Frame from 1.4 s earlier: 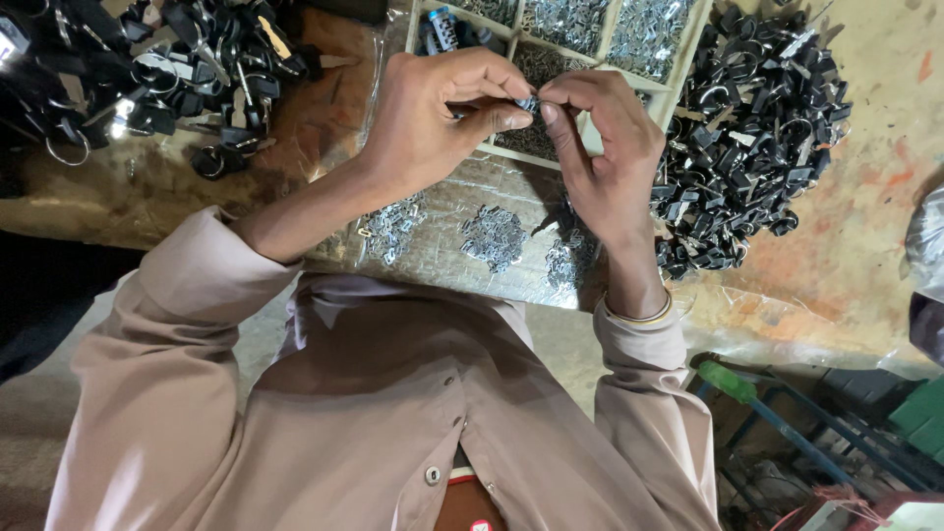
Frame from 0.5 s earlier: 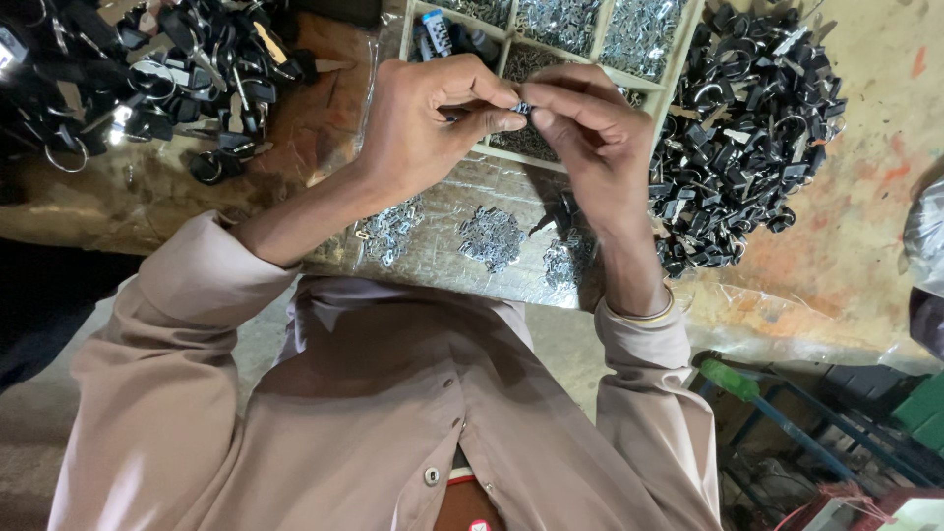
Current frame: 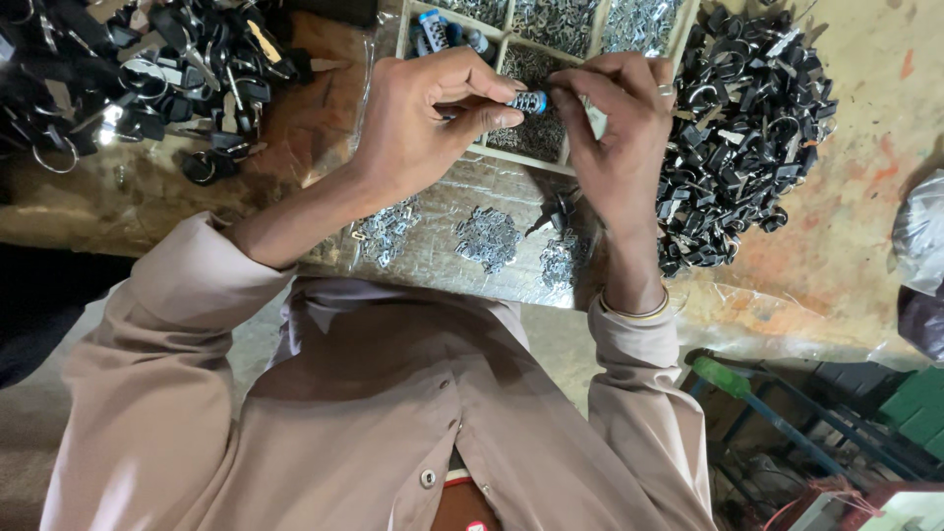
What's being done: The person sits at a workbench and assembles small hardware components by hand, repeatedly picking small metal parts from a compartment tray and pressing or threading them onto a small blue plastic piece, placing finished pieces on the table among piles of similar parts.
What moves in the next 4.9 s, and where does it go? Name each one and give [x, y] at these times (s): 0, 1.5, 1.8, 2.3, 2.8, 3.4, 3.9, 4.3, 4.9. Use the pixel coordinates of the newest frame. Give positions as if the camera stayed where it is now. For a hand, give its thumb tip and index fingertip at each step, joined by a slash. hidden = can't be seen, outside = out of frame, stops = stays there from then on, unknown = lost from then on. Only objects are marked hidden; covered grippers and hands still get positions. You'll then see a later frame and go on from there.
blue-tipped lock cylinder: [528, 102] [525, 103] [525, 108] [382, 208] [377, 267] [390, 277] [429, 287] [449, 286] [452, 297]
left hand: [513, 112]/[500, 94] [509, 112]/[502, 97] [511, 114]/[500, 98] [372, 223]/[353, 207] [372, 284]/[361, 263] [385, 295]/[379, 272] [418, 298]/[414, 281] [438, 298]/[435, 280] [438, 307]/[436, 291]
right hand: [559, 98]/[562, 84] [549, 219]/[550, 192] [549, 224]/[557, 203] [408, 307]/[413, 268] [415, 299]/[443, 255] [423, 269]/[444, 215] [475, 319]/[474, 310] [469, 297]/[477, 279] [516, 296]/[539, 280]

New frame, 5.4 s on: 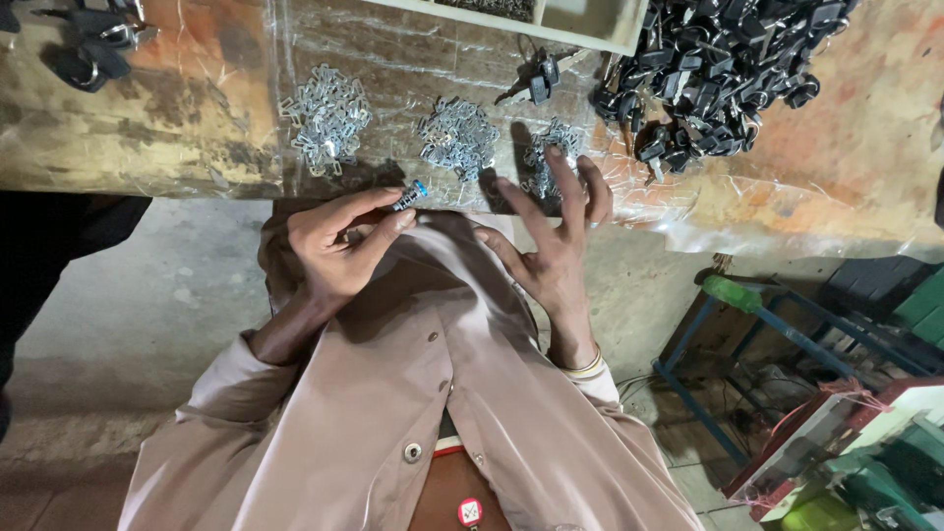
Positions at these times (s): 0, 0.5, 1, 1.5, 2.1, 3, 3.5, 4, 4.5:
blue-tipped lock cylinder: [410, 195] [412, 194] [415, 194] [420, 195] [381, 191] [427, 192] [419, 193] stops
left hand: [400, 213]/[392, 189] [404, 213]/[391, 190] [407, 214]/[394, 192] [413, 213]/[405, 191] [376, 216]/[362, 195] [413, 213]/[411, 197] [408, 214]/[403, 192] stops
right hand: [478, 231]/[505, 187] [484, 224]/[498, 189] [530, 186]/[536, 180] [436, 205]/[449, 187] [419, 221]/[409, 195] [438, 211]/[451, 190] [455, 216]/[477, 186] [485, 199]/[490, 194] [449, 200]/[443, 183]

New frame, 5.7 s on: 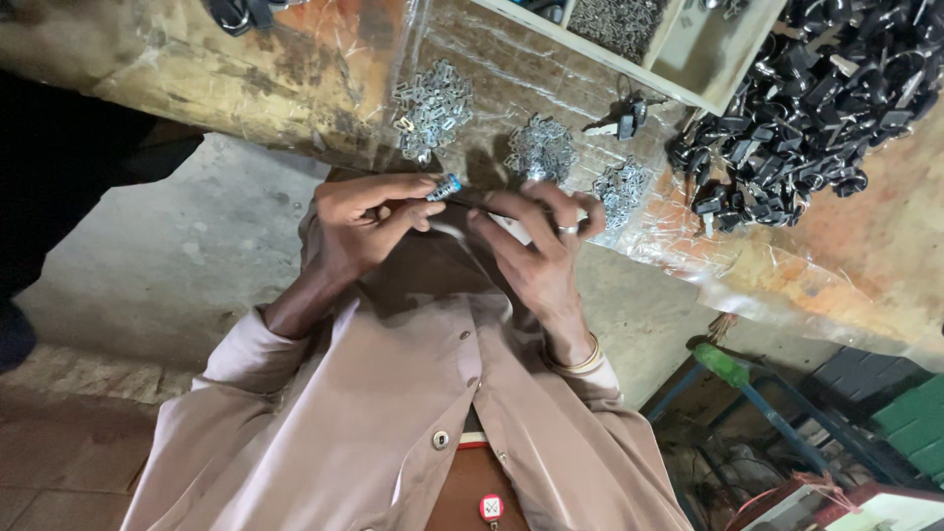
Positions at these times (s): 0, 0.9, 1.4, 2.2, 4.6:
blue-tipped lock cylinder: [444, 187] [510, 215] [487, 203] [492, 201] hidden
left hand: [425, 205]/[427, 186] [483, 231]/[492, 218] [466, 215]/[469, 198] [472, 216]/[475, 194] [500, 232]/[499, 198]
right hand: [477, 226]/[476, 220] [506, 242]/[514, 229] [514, 231]/[520, 224] [496, 224]/[551, 200] outside

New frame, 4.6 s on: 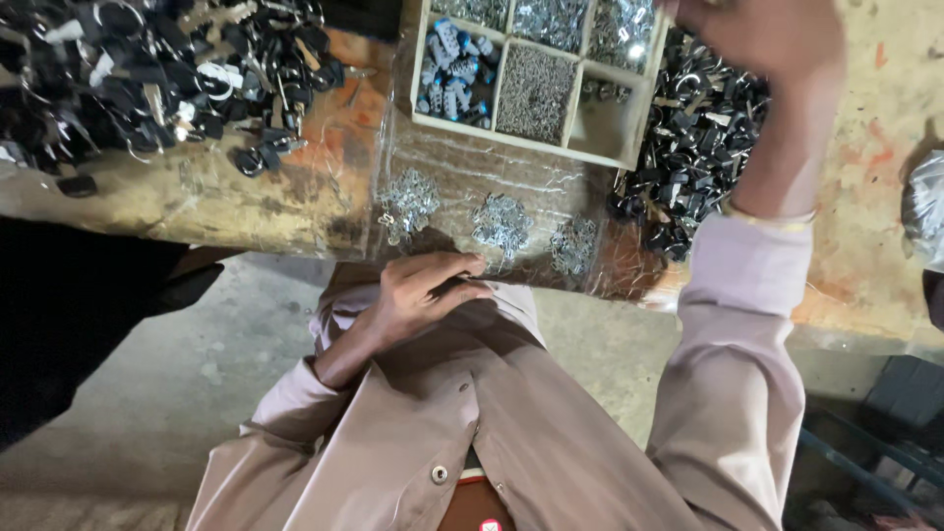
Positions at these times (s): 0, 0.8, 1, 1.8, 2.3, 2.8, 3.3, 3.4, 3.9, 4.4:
blue-tipped lock cylinder: hidden hidden hidden [515, 75] [528, 87] [529, 92] [535, 79] [533, 74] [531, 85] [526, 85]
black-headed keys on a ring: hidden [690, 193] [587, 180] [583, 170] [577, 168] [574, 176] stops
left hand: [483, 292]/[476, 263] [456, 105]/[456, 77] [476, 93]/[457, 69] [527, 93]/[517, 64] [526, 103]/[528, 76] [517, 105]/[530, 79] [520, 94]/[526, 64] [519, 90]/[526, 60] [525, 98]/[526, 70] [525, 95]/[523, 67]
right hand: [700, 18]/[706, 19] [697, 194]/[701, 163] [605, 191]/[607, 168] [577, 183]/[591, 181] [576, 188]/[577, 172] [563, 114]/[570, 100] [562, 95]/[568, 81] [555, 92]/[563, 82] [554, 87]/[546, 73] [540, 94]/[538, 74]

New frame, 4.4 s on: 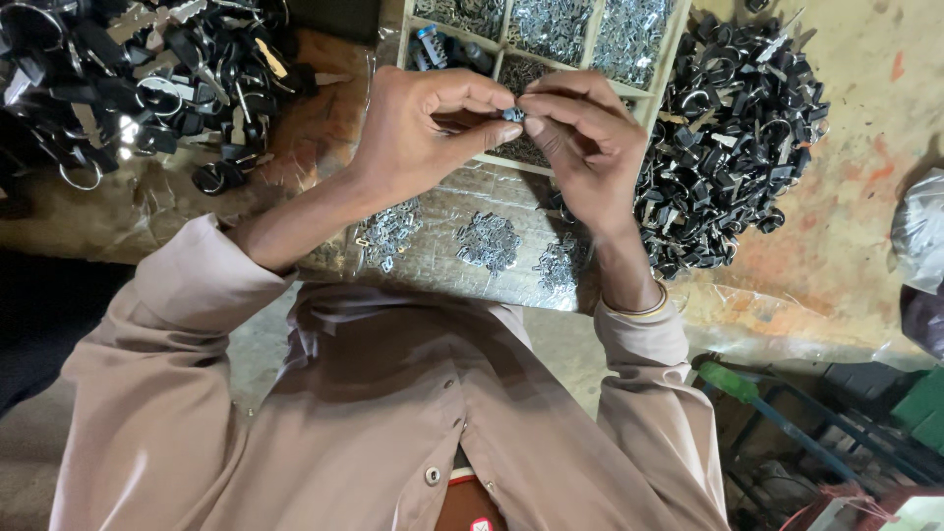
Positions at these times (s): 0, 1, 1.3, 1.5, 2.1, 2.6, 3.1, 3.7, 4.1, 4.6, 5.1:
right hand: [527, 122]/[525, 103] [538, 111]/[546, 99] [531, 118]/[540, 108] [542, 119]/[556, 105] [552, 130]/[553, 101] [545, 103]/[555, 100] [530, 120]/[532, 109] [549, 99]/[548, 83] [553, 102]/[558, 99] [542, 121]/[539, 108] [562, 150]/[561, 130]

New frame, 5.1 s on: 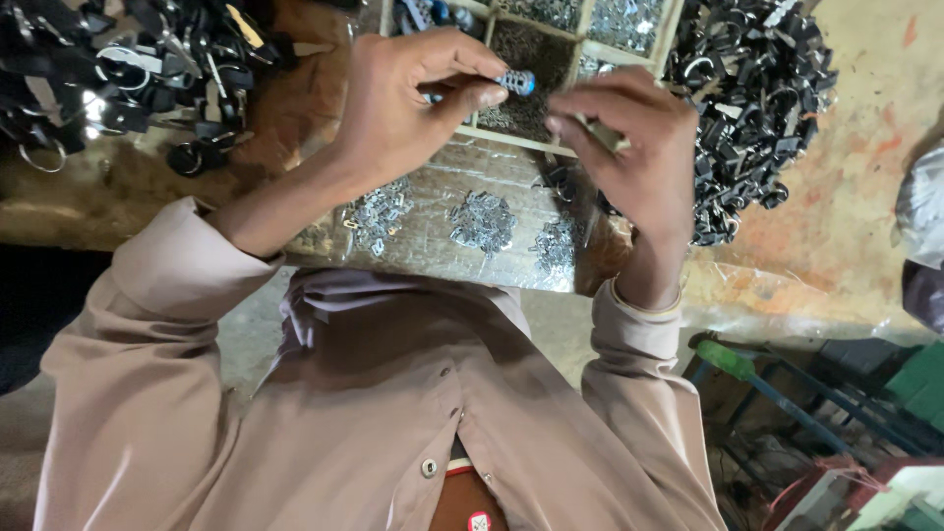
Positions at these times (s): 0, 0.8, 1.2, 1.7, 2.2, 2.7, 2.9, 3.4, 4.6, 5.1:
blue-tipped lock cylinder: [515, 81] [406, 172] [357, 250] [391, 267] [413, 267] [393, 259] [414, 268] [445, 271] stops
left hand: [498, 88]/[500, 67] [389, 187]/[375, 164] [345, 265]/[330, 240] [385, 285]/[379, 261] [407, 281]/[401, 261] [384, 284]/[379, 258] [406, 284]/[402, 261] [436, 289]/[433, 266] [431, 283]/[427, 262] [428, 285]/[427, 268]
right hand: [558, 120]/[556, 97] [532, 218]/[553, 203] [407, 269]/[422, 215] [435, 290]/[427, 277] [433, 275]/[440, 263] [420, 287]/[422, 261] [441, 291]/[441, 280] [463, 282]/[505, 250] [464, 284]/[467, 277] [451, 284]/[455, 279]

